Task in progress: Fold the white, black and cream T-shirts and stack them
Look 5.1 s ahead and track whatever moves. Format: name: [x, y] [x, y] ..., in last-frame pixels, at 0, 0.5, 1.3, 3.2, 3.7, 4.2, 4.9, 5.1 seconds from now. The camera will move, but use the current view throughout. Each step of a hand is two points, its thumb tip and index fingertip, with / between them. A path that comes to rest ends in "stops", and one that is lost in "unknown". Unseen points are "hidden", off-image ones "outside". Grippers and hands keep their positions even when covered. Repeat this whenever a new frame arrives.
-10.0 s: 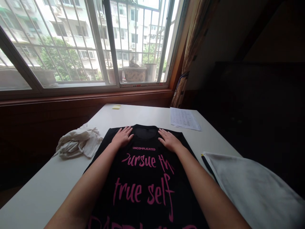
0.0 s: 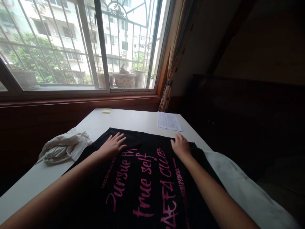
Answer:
black T-shirt with pink lettering: [150, 178] [147, 183] [145, 186] [153, 199] [155, 196] [157, 198] [153, 183] [153, 181]
left hand: [126, 146]/[127, 138] [129, 156]/[131, 146] [127, 157]/[130, 148] outside/[73, 214] outside/[164, 219] [157, 224]/[166, 196] [118, 142]/[121, 138] [114, 138]/[116, 133]
right hand: [172, 140]/[175, 135] [137, 158]/[140, 149] [144, 198]/[146, 174] [248, 228]/[242, 206] outside/[243, 213] outside/[245, 210] [198, 149]/[195, 150] [195, 145]/[192, 146]

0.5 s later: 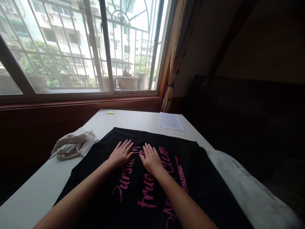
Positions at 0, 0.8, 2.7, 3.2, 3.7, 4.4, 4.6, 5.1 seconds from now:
black T-shirt with pink lettering: [150, 178] [148, 181] [156, 192] [158, 190] [160, 190] [156, 179] [155, 177] [156, 174]
left hand: [133, 153]/[134, 144] [131, 154]/[134, 146] [75, 226]/[86, 200] outside/[166, 207] [160, 212]/[168, 188] [123, 140]/[125, 136] [119, 136]/[120, 132] [119, 133]/[122, 129]
right hand: [140, 155]/[143, 146] [147, 189]/[149, 169] [248, 220]/[243, 201] [251, 225]/[245, 208] [256, 222]/[246, 204] [199, 147]/[197, 148] [196, 143]/[194, 144] [194, 143]/[190, 139]

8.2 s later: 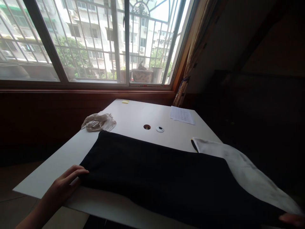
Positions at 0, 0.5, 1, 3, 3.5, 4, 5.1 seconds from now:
left hand: [80, 179]/[87, 174] [77, 182]/[84, 177] [92, 188]/[101, 179] [83, 179]/[82, 158] [77, 180]/[72, 158] [79, 177]/[81, 158] [103, 139]/[101, 136]

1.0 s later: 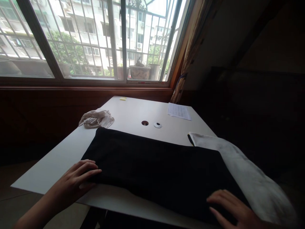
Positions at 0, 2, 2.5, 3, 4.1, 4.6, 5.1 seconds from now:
left hand: [91, 181]/[100, 172] [82, 172]/[81, 153] [76, 174]/[70, 153] [78, 172]/[79, 154] [101, 135]/[99, 131] [137, 152]/[140, 141] [134, 157]/[140, 147]

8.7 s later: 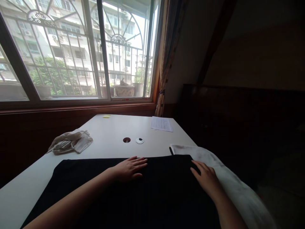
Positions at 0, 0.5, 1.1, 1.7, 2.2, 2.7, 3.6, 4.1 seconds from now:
black T-shirt with pink lettering: [131, 194] [130, 193] [130, 188] [130, 191] [138, 194] [135, 195] [109, 197] [113, 195]
left hand: [142, 177]/[149, 165] [100, 166]/[107, 156] [74, 164]/[79, 156] [72, 161]/[75, 150] [78, 160]/[81, 149] [78, 159]/[81, 149] [76, 163]/[81, 153] [76, 166]/[82, 154]
right hand: [193, 168]/[192, 162] [194, 167]/[195, 161] [196, 168]/[197, 170] [204, 167]/[200, 169] unknown

